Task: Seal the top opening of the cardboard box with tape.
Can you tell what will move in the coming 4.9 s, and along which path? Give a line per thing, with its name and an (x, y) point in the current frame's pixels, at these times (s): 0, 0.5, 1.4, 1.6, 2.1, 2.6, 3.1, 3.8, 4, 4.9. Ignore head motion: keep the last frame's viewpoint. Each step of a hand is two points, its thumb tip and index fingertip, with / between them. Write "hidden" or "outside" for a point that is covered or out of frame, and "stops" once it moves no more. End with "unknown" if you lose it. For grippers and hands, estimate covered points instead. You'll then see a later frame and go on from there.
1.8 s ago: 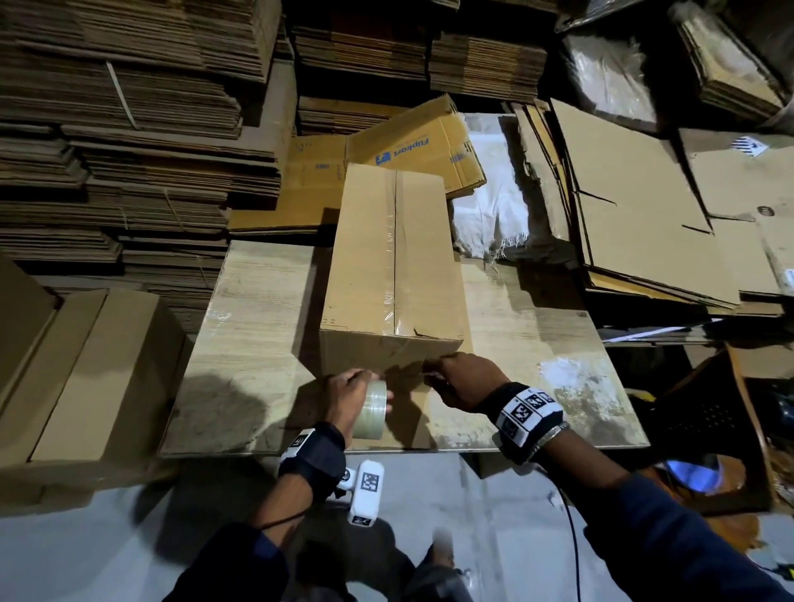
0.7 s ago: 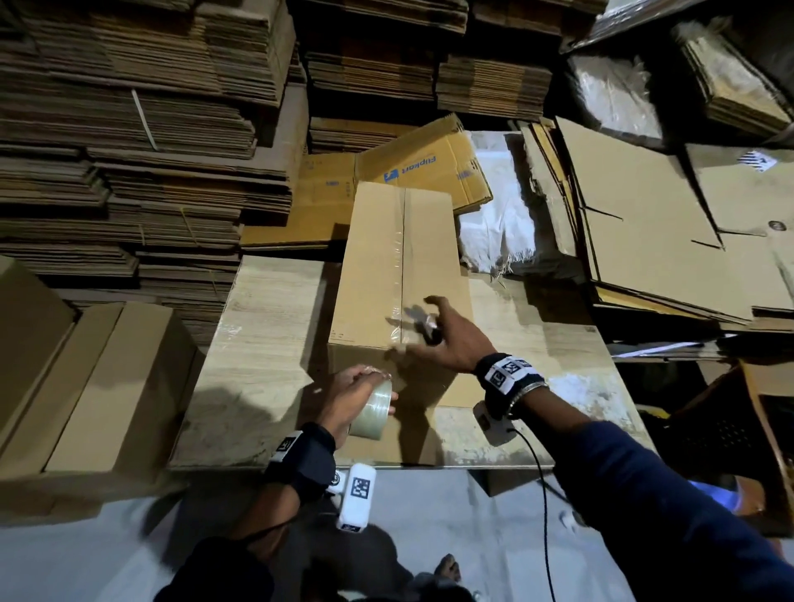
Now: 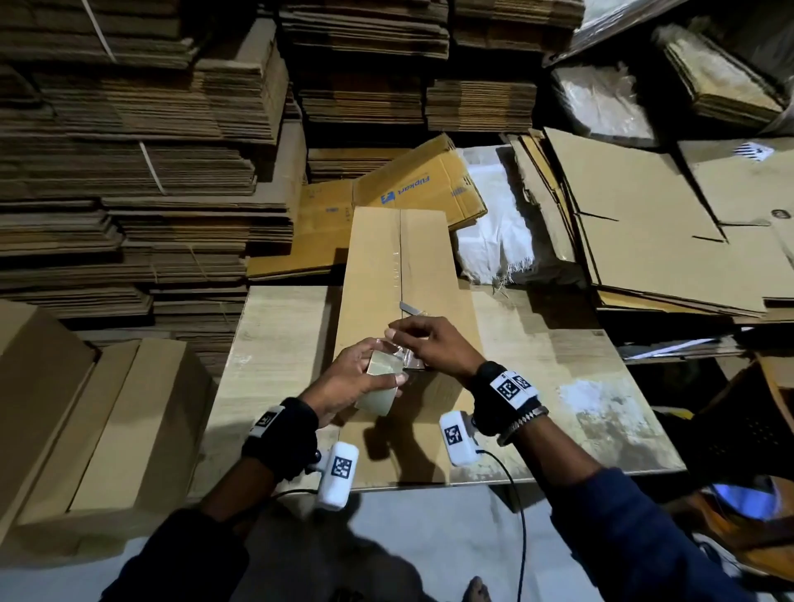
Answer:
roll of clear tape: (381, 381) (392, 367) (391, 360) (393, 360) (306, 357) (314, 364) (311, 368) (315, 362) (316, 363) (357, 388)
left hand: (406, 379)/(397, 353) (424, 365)/(415, 332) (410, 363)/(403, 343) (412, 366)/(403, 348) (342, 355)/(315, 354) (339, 352)/(316, 367) (340, 356)/(314, 371) (337, 358)/(320, 363) (336, 354)/(321, 361) (371, 376)/(352, 393)
right hand: (390, 330)/(388, 334) (395, 329)/(397, 325) (419, 355)/(436, 334) (424, 359)/(445, 341) (490, 369)/(513, 359) (478, 378)/(490, 371) (477, 358)/(477, 342) (358, 371)/(346, 341) (392, 376)/(375, 345) (435, 328)/(503, 329)

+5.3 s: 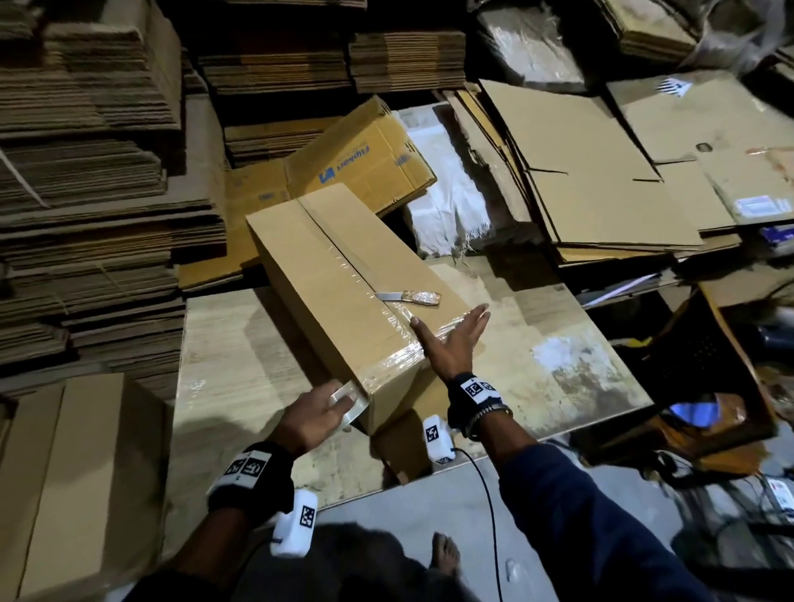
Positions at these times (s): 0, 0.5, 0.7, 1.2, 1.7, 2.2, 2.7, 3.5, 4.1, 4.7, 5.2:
brown cardboard box: (356, 298) (353, 302) (353, 302) (353, 302) (353, 302) (353, 302) (353, 302) (359, 311) (357, 311) (390, 338) (390, 338)
roll of clear tape: (346, 405) (323, 426) (319, 433) (313, 434) (308, 440) (301, 439) (288, 439) (301, 394) (313, 365) (365, 414) (346, 330)
small knife: (408, 298) (408, 298) (396, 296) (371, 321) (334, 414) (338, 441) (358, 372) (365, 360) (391, 287) (441, 322) (433, 319)
left hand: (356, 395)/(349, 401) (350, 402)/(329, 395) (345, 403)/(338, 383) (340, 405)/(343, 414) (337, 410)/(338, 420) (331, 407)/(332, 416) (313, 409)/(313, 416) (308, 364)/(310, 365) (313, 340)/(308, 336) (369, 381)/(363, 380) (358, 313)/(352, 291)
right hand: (410, 321)/(480, 304) (410, 317)/(483, 286) (405, 306)/(415, 271) (401, 322)/(406, 336) (355, 422)/(361, 416) (359, 447)/(366, 437) (331, 379)/(372, 358) (343, 415)/(366, 339) (404, 306)/(416, 288) (451, 352)/(458, 320) (342, 288)/(336, 282)

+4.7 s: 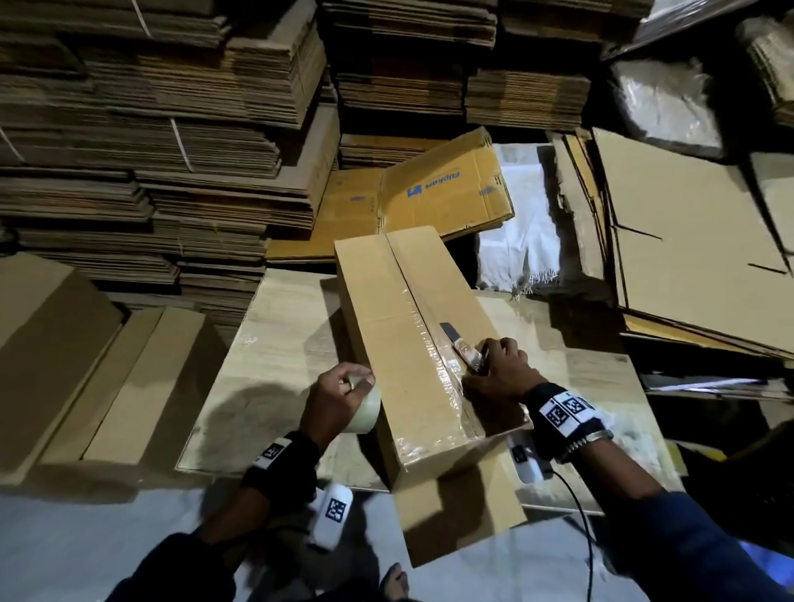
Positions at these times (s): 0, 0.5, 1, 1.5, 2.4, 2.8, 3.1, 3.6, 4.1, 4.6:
roll of clear tape: (362, 406) (364, 324) (363, 273) (322, 227) (315, 252) (318, 256) (314, 259) (315, 258) (319, 265) (319, 267)
left hand: (375, 378)/(371, 376) (378, 312)/(380, 292) (371, 251)/(369, 239) (344, 215)/(336, 224) (333, 243)/(306, 253) (331, 241)/(315, 262) (328, 247)/(309, 260) (332, 241)/(306, 259) (334, 250)/(313, 269) (332, 256)/(316, 269)
right hand: (463, 379)/(482, 352) (369, 286)/(368, 280) (376, 244)/(381, 244) (399, 211)/(401, 218) (435, 231)/(440, 237) (441, 228)/(448, 228) (325, 234)/(334, 228) (399, 224)/(423, 221) (386, 229)/(400, 242) (332, 235)/(330, 234)

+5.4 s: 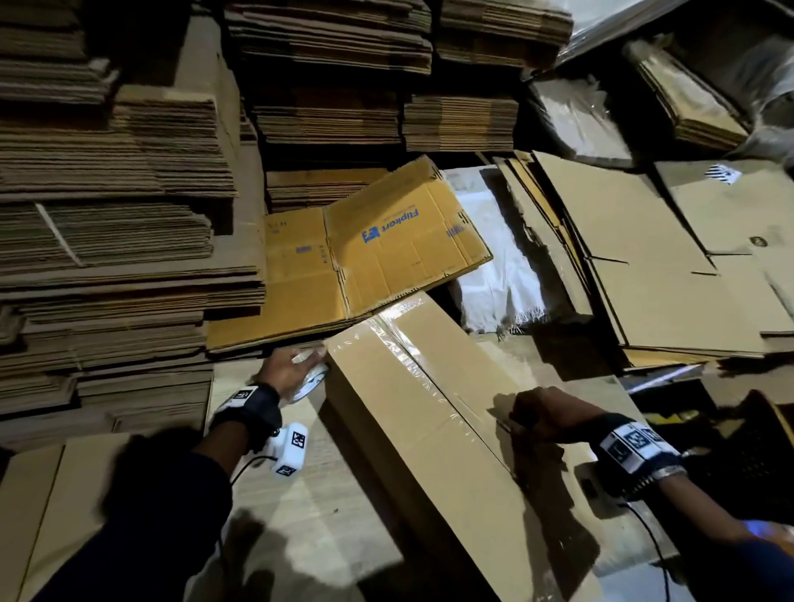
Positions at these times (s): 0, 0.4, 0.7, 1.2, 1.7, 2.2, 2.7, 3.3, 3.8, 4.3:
roll of clear tape: (306, 374) (310, 384) (304, 387) (288, 398) (289, 398) (277, 391) (285, 397) (265, 427) (358, 375) (689, 388)
small knife: (509, 426) (363, 325) (328, 325) (332, 339) (319, 368) (320, 385) (329, 362) (339, 337) (405, 341) (679, 395)
left hand: (327, 347)/(305, 364) (317, 369)/(315, 376) (319, 374)/(304, 390) (310, 373)/(307, 370) (314, 371)/(312, 374) (300, 363)/(295, 366) (294, 368)/(293, 372) (264, 389)/(259, 403) (362, 355)/(360, 354) (688, 368)/(690, 368)
right hand: (523, 437)/(523, 428) (368, 335)/(368, 330) (323, 354)/(337, 336) (332, 356)/(340, 344) (333, 389)/(337, 383) (321, 404)/(331, 394) (327, 339)/(362, 332) (324, 361)/(357, 334) (386, 351)/(404, 349) (659, 369)/(651, 392)

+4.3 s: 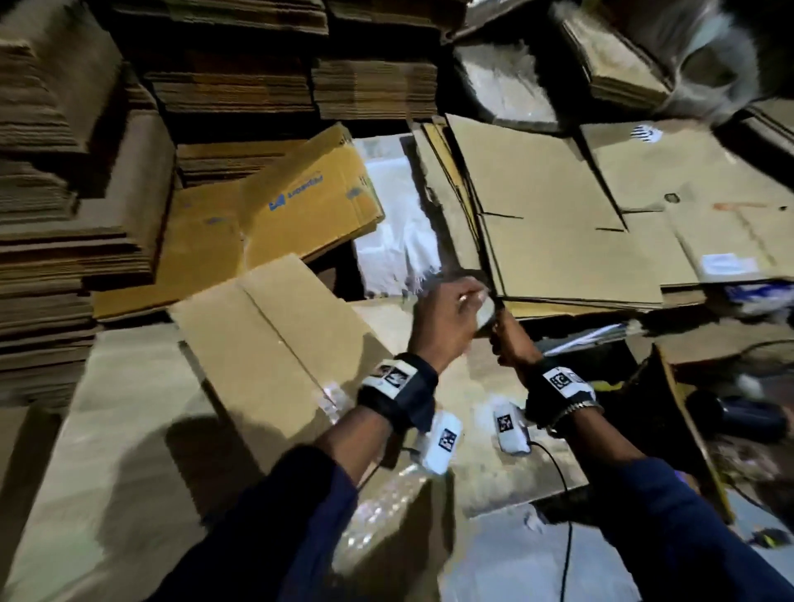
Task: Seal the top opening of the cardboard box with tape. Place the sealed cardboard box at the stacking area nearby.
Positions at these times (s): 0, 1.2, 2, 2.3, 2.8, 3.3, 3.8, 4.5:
brown cardboard box: (316, 397) (316, 397) (300, 394) (262, 369) (150, 238) (204, 299) (207, 302) (225, 319)
roll of clear tape: (478, 310) (498, 429) stops
small knife: (495, 325) (535, 428) hidden hidden hidden hidden hidden hidden
left hand: (478, 291)/(485, 293) (514, 395)/(513, 371) (262, 343)/(188, 320) (249, 311)/(155, 278) (149, 201)/outside (125, 281)/(53, 291) (198, 293)/(56, 306) (240, 457)/(123, 413)
right hand: (496, 305)/(488, 328) (531, 400)/(531, 402) (298, 317)/(335, 323) (277, 296)/(315, 305) (250, 205)/(299, 188) (287, 231)/(324, 227) (295, 195)/(326, 249) (313, 380)/(343, 342)

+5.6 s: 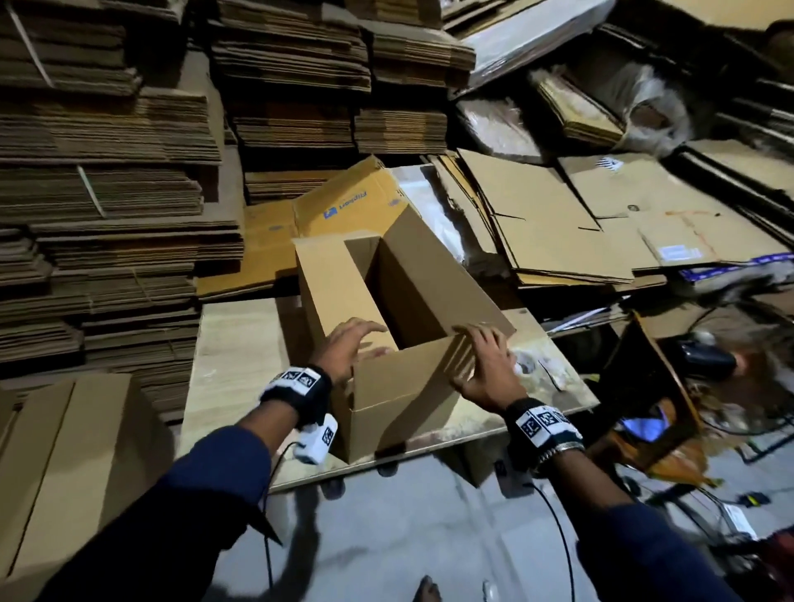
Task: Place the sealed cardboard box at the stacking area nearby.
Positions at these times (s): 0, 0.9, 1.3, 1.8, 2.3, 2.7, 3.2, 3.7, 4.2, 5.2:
brown cardboard box: (391, 335) (368, 337) (367, 336) (366, 324) (367, 329) (370, 322) (366, 328) (384, 330) (377, 323) (288, 322)
left hand: (389, 351)/(389, 335) (313, 357)/(301, 370) (337, 360)/(307, 342) (327, 317)/(298, 289) (328, 324)/(307, 290) (330, 317)/(298, 288) (301, 297)/(264, 280) (382, 338)/(365, 299) (378, 365)/(367, 327) (282, 357)/(225, 346)
right hand: (453, 382)/(457, 329) (438, 354)/(447, 316) (419, 355)/(428, 341) (392, 289)/(398, 275) (368, 234)/(377, 229) (387, 210)/(376, 230) (385, 276)/(385, 266) (433, 311)/(450, 310) (456, 274)/(456, 295) (316, 341)/(328, 325)

